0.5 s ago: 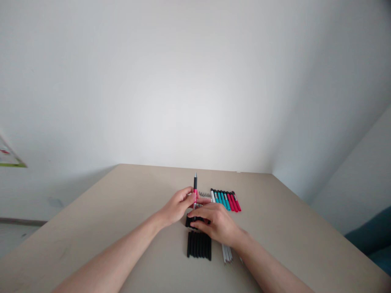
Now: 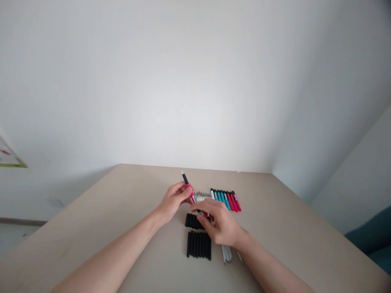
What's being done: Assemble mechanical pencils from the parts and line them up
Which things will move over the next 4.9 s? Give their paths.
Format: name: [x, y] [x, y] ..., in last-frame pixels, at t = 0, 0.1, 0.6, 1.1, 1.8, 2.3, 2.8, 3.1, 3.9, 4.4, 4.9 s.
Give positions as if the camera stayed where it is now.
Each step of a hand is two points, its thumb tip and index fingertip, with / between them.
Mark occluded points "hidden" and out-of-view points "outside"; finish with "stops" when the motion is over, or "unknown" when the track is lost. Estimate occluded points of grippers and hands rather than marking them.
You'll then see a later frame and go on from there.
pink and black mechanical pencil: [190, 190] [190, 189] [200, 195] [202, 201] [199, 204] [159, 184] [151, 184] [150, 185] [143, 184] stops
left hand: [193, 188]/[193, 192] [187, 186]/[189, 186] [198, 203]/[196, 200] [203, 208]/[201, 212] [201, 204]/[200, 209] [161, 185]/[159, 189] [152, 184]/[150, 186] [149, 185]/[149, 186] [139, 188]/[141, 185] stops
right hand: [200, 217]/[191, 210] [206, 206]/[195, 203] [212, 194]/[210, 186] [203, 196]/[204, 201] [202, 198]/[199, 202] [208, 193]/[205, 199] [210, 194]/[207, 199] [211, 193]/[208, 197] [248, 181]/[243, 181] [240, 197]/[239, 199] [239, 199]/[241, 202]

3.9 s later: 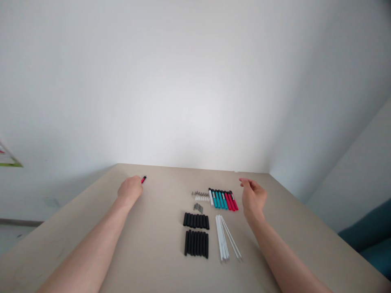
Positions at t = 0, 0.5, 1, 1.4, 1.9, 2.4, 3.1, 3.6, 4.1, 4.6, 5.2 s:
pink pencil barrel: [235, 202] [234, 201] [234, 201] [234, 201] [212, 189] [196, 199] [187, 197] [186, 196] [185, 195] [186, 195] [191, 197]
small white plastic insert: [208, 199] [208, 199] [208, 199] [208, 199] [208, 199] hidden hidden [209, 198] [207, 192] [201, 197] [200, 197]
left hand: [136, 187]/[138, 185] [137, 186]/[138, 185] [136, 187]/[138, 185] [137, 186]/[137, 185] [189, 195]/[196, 184] [190, 199]/[193, 200] [186, 197]/[190, 200] [184, 197]/[191, 198] [186, 195]/[193, 198] [186, 195]/[191, 198] [190, 199]/[193, 201]
right hand: [244, 179]/[239, 180] [236, 196]/[235, 198] [235, 197]/[237, 201] [235, 197]/[237, 200] [215, 191]/[215, 194] [202, 198]/[200, 199] [210, 203]/[207, 204] [210, 199]/[208, 197] [209, 192]/[209, 195] [202, 196]/[203, 199] [202, 197]/[202, 198]

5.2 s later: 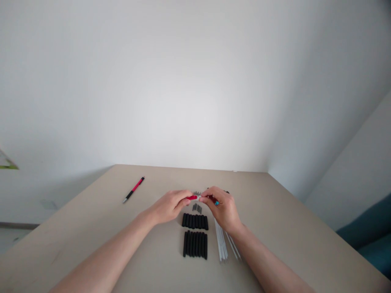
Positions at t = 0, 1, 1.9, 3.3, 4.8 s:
pink pencil barrel: [190, 198] [191, 200] [181, 199] stops
thin white refill tube: [233, 243] [233, 243] [230, 238] [200, 198] [193, 199]
left hand: [189, 200]/[192, 202] [191, 203]/[195, 206] [186, 198]/[184, 206] [189, 198]/[190, 202] [187, 199]/[188, 203]
right hand: [201, 197]/[201, 199] [200, 201]/[197, 200] [227, 220]/[227, 225] [211, 200]/[209, 203] [206, 209]/[202, 212]

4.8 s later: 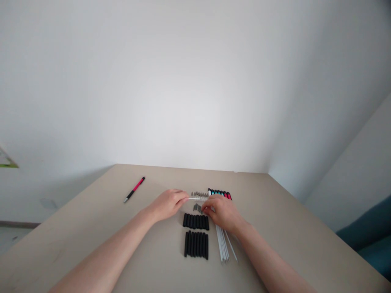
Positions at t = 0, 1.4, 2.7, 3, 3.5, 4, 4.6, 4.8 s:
thin white refill tube: [194, 199] [194, 199] [195, 197] [196, 196] [195, 197] [193, 191] [195, 194] [193, 188]
small metal spring: [202, 209] [204, 198] [198, 198] [200, 196] [200, 195] [197, 192] [198, 192] [194, 185]
left hand: [188, 199]/[189, 203] [187, 199]/[186, 206] [197, 202]/[196, 204] [192, 199]/[191, 202] [189, 197]/[190, 200] [188, 193]/[187, 200] [189, 194]/[188, 201] [189, 190]/[188, 197]
right hand: [207, 209]/[202, 212] [209, 200]/[206, 202] [202, 198]/[198, 199] [210, 194]/[205, 192] [209, 201]/[206, 202] [209, 207]/[206, 208] [218, 233]/[209, 237] [219, 242]/[208, 246]

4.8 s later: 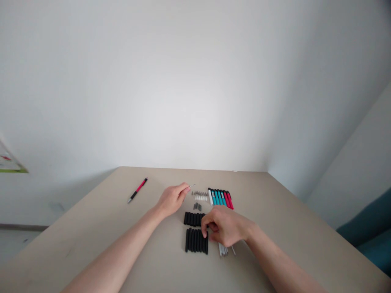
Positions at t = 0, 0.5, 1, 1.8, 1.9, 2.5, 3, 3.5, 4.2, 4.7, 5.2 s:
thin white refill tube: [191, 186] [191, 187] [195, 195] [194, 196] [195, 196] [189, 198] hidden hidden [192, 196] hidden hidden
small metal spring: [193, 184] [194, 185] [199, 194] [197, 195] hidden hidden hidden hidden hidden hidden hidden
black pencil tube: [206, 243] [205, 231] [211, 192] [205, 193] [204, 194] [197, 198] [196, 200] [196, 200] [204, 195] [196, 201] [196, 200]
left hand: [188, 189]/[188, 196] [189, 191]/[189, 198] [191, 197]/[188, 206] [190, 198]/[187, 206] [191, 198]/[188, 206] [189, 202]/[196, 195] [191, 202]/[192, 202] [191, 202]/[190, 204] [188, 198]/[189, 202] [193, 203]/[194, 202] [191, 202]/[192, 206]
right hand: [217, 237]/[206, 240] [212, 230]/[207, 233] [210, 193]/[205, 186] [207, 192]/[209, 191] [206, 193]/[208, 192] [200, 198]/[200, 197] [199, 199]/[199, 199] [198, 199]/[199, 204] [206, 194]/[205, 194] [199, 200]/[196, 200] [199, 200]/[196, 202]

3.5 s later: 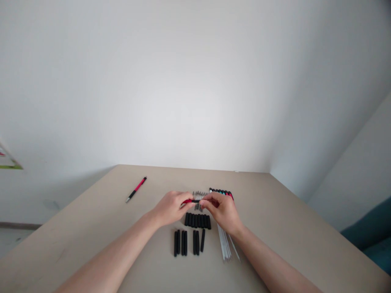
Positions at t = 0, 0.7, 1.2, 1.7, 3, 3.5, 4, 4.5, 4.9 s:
black pencil tube: [198, 201] [207, 195] [198, 201] stops
right hand: [201, 200]/[202, 205] [210, 195]/[208, 195] [202, 201]/[199, 201] [202, 201]/[199, 203] [202, 199]/[208, 210] stops

